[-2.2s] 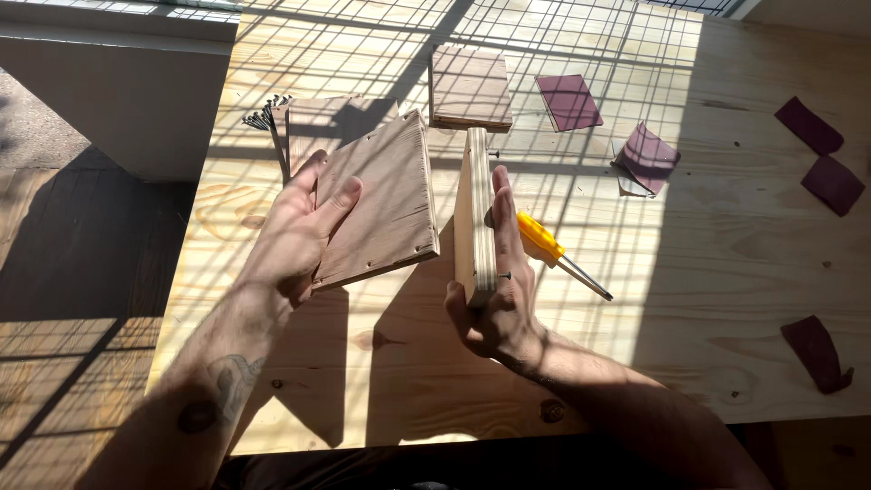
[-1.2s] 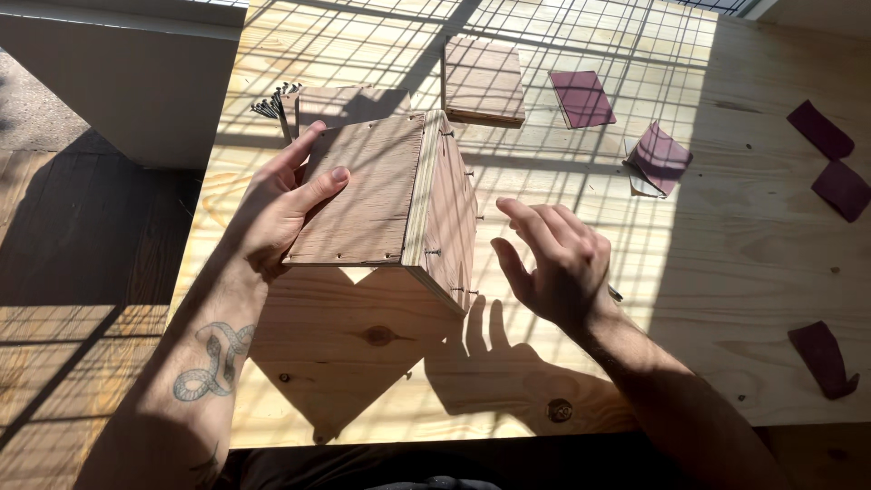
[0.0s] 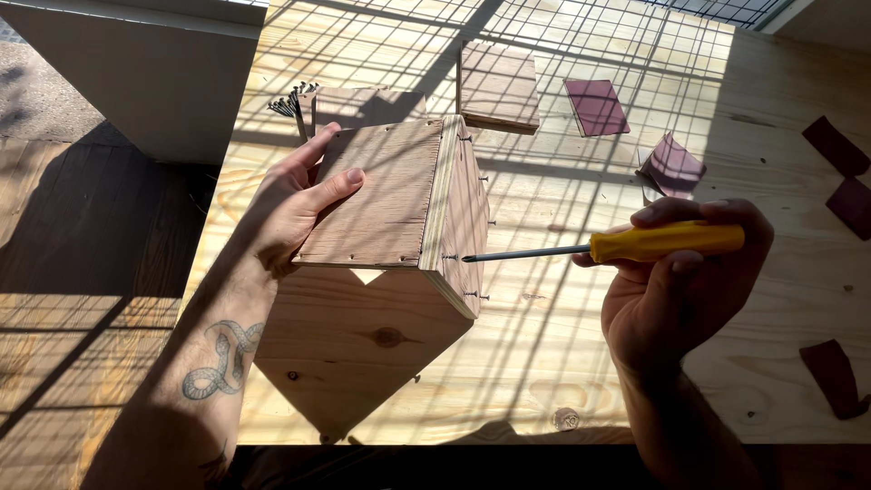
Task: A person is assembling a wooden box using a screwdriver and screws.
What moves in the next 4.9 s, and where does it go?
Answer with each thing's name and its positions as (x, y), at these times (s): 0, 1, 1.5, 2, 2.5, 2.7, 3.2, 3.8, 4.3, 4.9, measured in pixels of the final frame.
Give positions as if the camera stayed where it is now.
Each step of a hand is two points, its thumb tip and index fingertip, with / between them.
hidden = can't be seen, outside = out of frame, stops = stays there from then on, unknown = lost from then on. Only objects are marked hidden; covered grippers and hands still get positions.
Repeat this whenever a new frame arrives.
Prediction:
square plywood panel with drilled holes: (372, 195) (366, 194) (362, 195) (374, 199) (373, 199) (375, 200) (381, 206) (384, 212) (384, 211) (402, 212)
plywood panel with protruding screws: (456, 215) (452, 216) (451, 217) (459, 218) (458, 219) (461, 220) (464, 221) (466, 221) (467, 221) (482, 220)
yellow-handled screwdriver: (606, 248) (586, 256) (579, 251) (599, 268) (596, 273) (601, 268) (608, 259) (608, 262) (607, 260) (639, 218)
left hand: (359, 176)/(339, 127) (353, 176)/(334, 128) (352, 177)/(335, 125) (360, 176)/(342, 125) (356, 179)/(338, 127) (359, 181)/(336, 128) (364, 182)/(346, 132) (369, 189)/(344, 133) (371, 187)/(344, 129) (385, 192)/(360, 134)
right hand: (693, 254)/(709, 217) (638, 272)/(665, 233) (635, 262)/(641, 231) (671, 283)/(648, 234) (670, 278)/(659, 263) (642, 294)/(666, 237) (649, 279)/(659, 234) (645, 282)/(656, 238) (642, 280)/(654, 236) (642, 238)/(638, 219)

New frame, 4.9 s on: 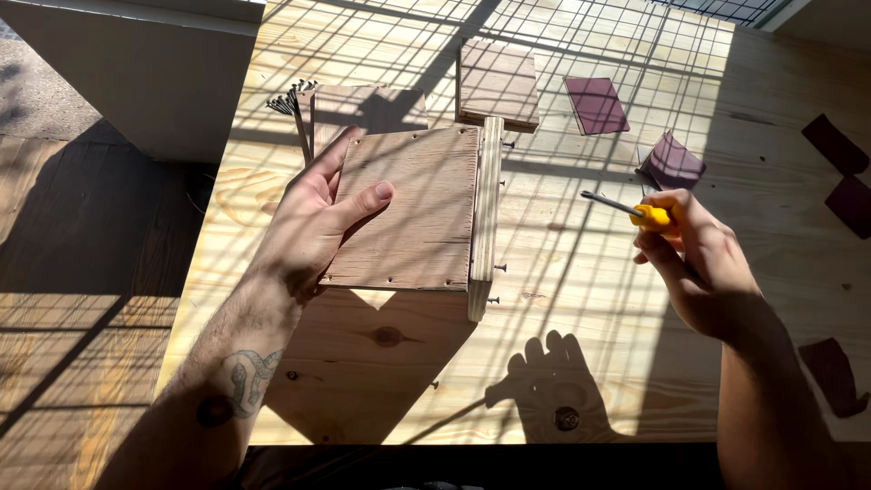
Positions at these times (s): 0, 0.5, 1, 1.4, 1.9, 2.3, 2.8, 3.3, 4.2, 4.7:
square plywood panel with drilled holes: (404, 210) (440, 216) (448, 206) (463, 202) (434, 162) hidden (442, 165) (430, 233) (455, 260) (455, 260)
plywood panel with protruding screws: (485, 218) (522, 211) (519, 208) (516, 208) (514, 213) (514, 213) (515, 214) (529, 209) stops
yellow-handled screwdriver: (642, 215) (588, 257) (575, 268) (560, 275) (566, 275) (565, 275) (563, 279) (598, 263) (612, 255) (610, 252)
square plywood panel: (367, 114) (367, 114) (367, 114) (367, 114) (367, 114) (367, 114) (367, 114) (367, 114) (367, 114) (368, 134)
left hand: (388, 189)/(362, 131) (413, 200)/(378, 142) (409, 193)/(374, 137) (405, 191)/(379, 135) (386, 204)/(367, 139) (368, 207)/(376, 133) (381, 198)/(342, 121) (397, 245)/(371, 164) (324, 151)/(292, 109) (309, 150)/(295, 174)
right hand: (645, 235)/(642, 217) (495, 307)/(552, 250) (499, 299)/(541, 264) (485, 312)/(533, 267) (494, 295)/(536, 254) (495, 297)/(536, 251) (495, 296)/(533, 253) (527, 271)/(559, 253) (541, 262)/(564, 242) (538, 261)/(560, 241)

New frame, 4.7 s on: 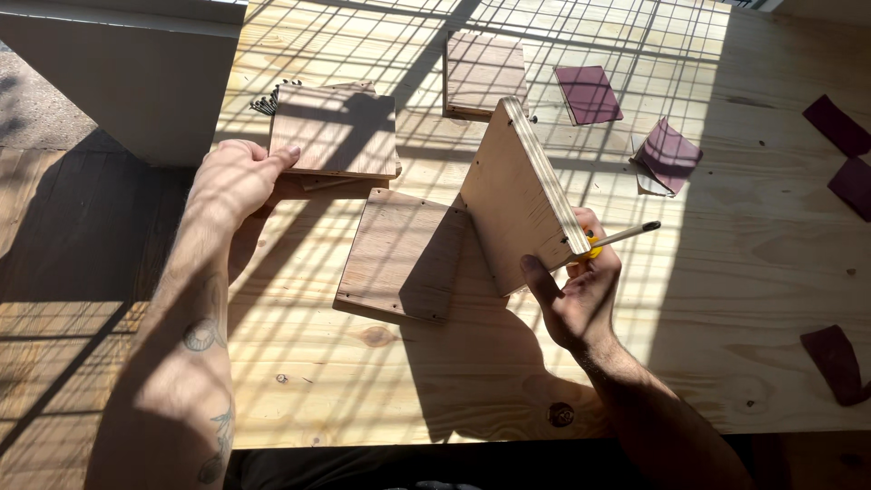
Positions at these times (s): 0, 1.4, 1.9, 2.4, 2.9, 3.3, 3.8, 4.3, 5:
plywood panel with protruding screws: (519, 199) (517, 197) (516, 196) (518, 197) (520, 196) (517, 196) (518, 196) (508, 195) (471, 203)
yellow-handled screwdriver: (597, 244) (590, 239) (590, 240) (590, 240) (592, 238) (589, 239) (590, 239) (574, 250) (523, 291)
square plywood panel: (335, 132) (456, 87) stops
square plywood panel with drilled holes: (333, 181) (351, 140) (355, 192) (353, 196) (383, 221) (379, 232) (374, 208) (371, 184) (397, 229)
left hand: (293, 150)/(281, 174) (335, 178)/(333, 96) (291, 162)/(313, 93) (301, 178)/(309, 123) (389, 274)/(416, 220) (387, 249)/(366, 162) (357, 212)/(358, 207) (318, 172)/(322, 171) (336, 249)/(322, 224)
right hand: (526, 255)/(547, 234) (525, 256)/(543, 225) (523, 255)/(545, 229) (522, 255)/(545, 229) (522, 256)/(545, 229) (520, 254)/(543, 230) (525, 256)/(542, 222) (509, 259)/(539, 246) (474, 271)/(516, 280)

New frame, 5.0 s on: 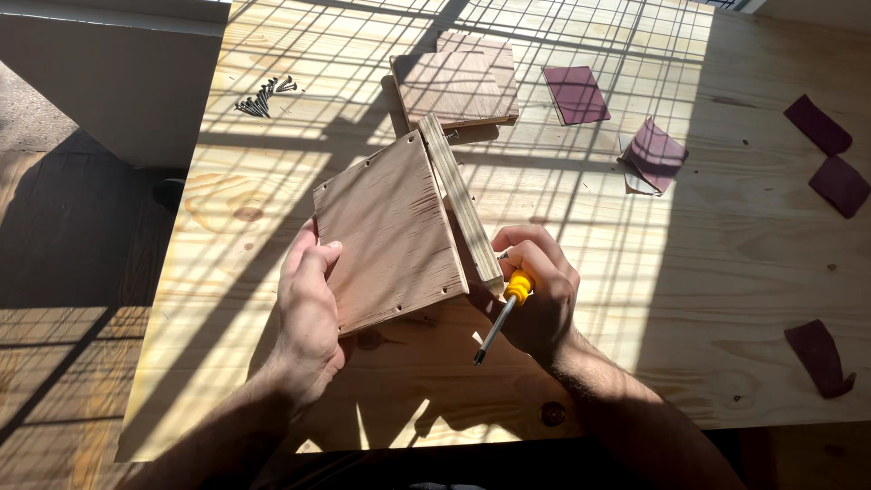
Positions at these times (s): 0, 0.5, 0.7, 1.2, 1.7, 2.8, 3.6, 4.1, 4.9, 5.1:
plywood panel with protruding screws: (461, 207) (460, 207) (457, 207) (456, 206) (458, 204) (445, 204) (443, 204) stops
yellow-handled screwdriver: (514, 294) (515, 295) (514, 296) (515, 296) (513, 295) (590, 273) (575, 259) (575, 245) (565, 226) (562, 238)
square plywood panel with drilled holes: (388, 234) (395, 243) (391, 240) (388, 235) (388, 232) (363, 183) (360, 182) stops
left hand: (327, 254)/(312, 229) (347, 262)/(317, 227) (346, 262)/(315, 225) (333, 268)/(303, 231) (337, 251)/(301, 220) (326, 169)/(328, 116) (323, 169)/(328, 116) (319, 167)/(320, 115) (316, 165)/(317, 117) (314, 166)/(309, 118)
right hand: (466, 274)/(507, 283) (476, 269)/(506, 287) (471, 276)/(505, 287) (469, 276)/(506, 288) (472, 275)/(504, 285) (600, 275)/(591, 264) (586, 261)/(577, 246) (596, 259)/(592, 227) (598, 242)/(595, 210) (600, 235)/(578, 214)

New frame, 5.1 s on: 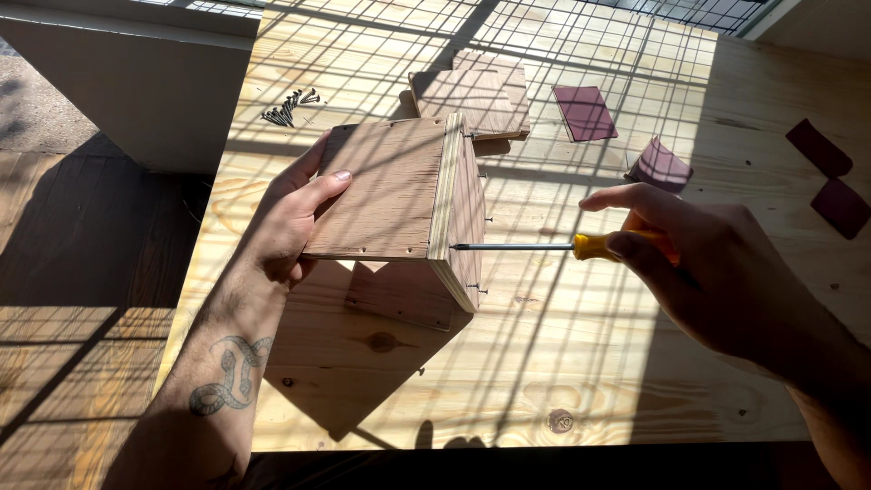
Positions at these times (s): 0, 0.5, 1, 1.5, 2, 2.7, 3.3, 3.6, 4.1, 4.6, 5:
yellow-handled screwdriver: (581, 246) (578, 251) (578, 249) (579, 254) (575, 255) (576, 252) (574, 256) (567, 265) (613, 188) (591, 153) (592, 159)
right hand: (618, 243)/(597, 223) (596, 275)/(601, 225) (612, 242)/(595, 221) (601, 263)/(597, 218) (603, 269)/(595, 220) (592, 272)/(581, 243) (593, 274)/(579, 256) (581, 284)/(576, 268) (627, 195)/(612, 191) (602, 158)/(598, 156) (603, 165)/(598, 157)

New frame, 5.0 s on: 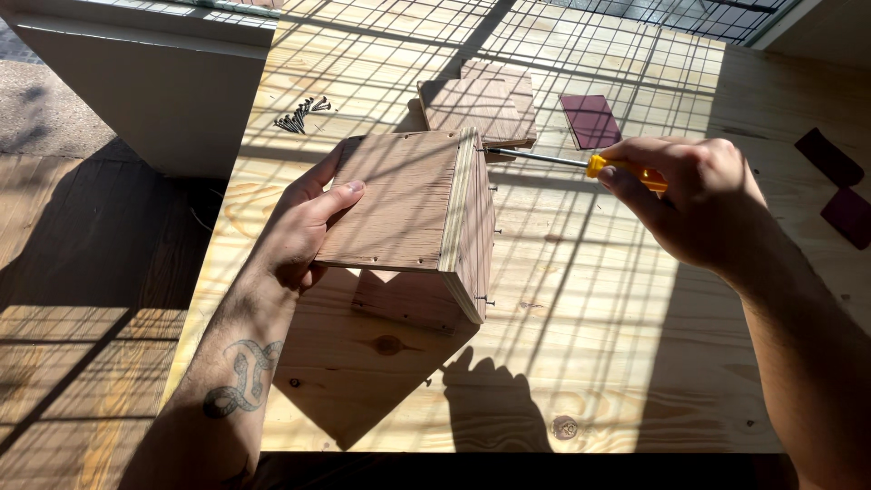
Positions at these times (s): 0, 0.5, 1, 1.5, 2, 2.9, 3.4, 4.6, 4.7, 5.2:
plywood panel with protruding screws: (470, 223) (468, 224) (469, 224) (469, 224) (468, 225) (465, 224) (467, 225) (441, 231) stops
yellow-handled screwdriver: (597, 166) (598, 151) (597, 146) (596, 146) (592, 148) (586, 152) (585, 152) (555, 151) (558, 152) (557, 141)
square plywood panel with drilled holes: (389, 200) (388, 201) (389, 201) (390, 200) (388, 201) (384, 199) (385, 200) (362, 195) stops
left hand: (360, 183)/(362, 137) (361, 184)/(365, 137) (361, 185)/(366, 137) (361, 185)/(361, 135) (359, 184)/(362, 137) (356, 183)/(357, 137) (357, 186)/(358, 138) (336, 178)/(340, 137) stops
right hand: (608, 172)/(604, 164) (602, 164)/(602, 137) (611, 169)/(620, 136) (613, 166)/(624, 137) (615, 170)/(624, 136) (605, 155)/(595, 138) (611, 130)/(596, 142) (581, 139)/(570, 124) (582, 152)/(590, 124) (594, 123)/(583, 124)

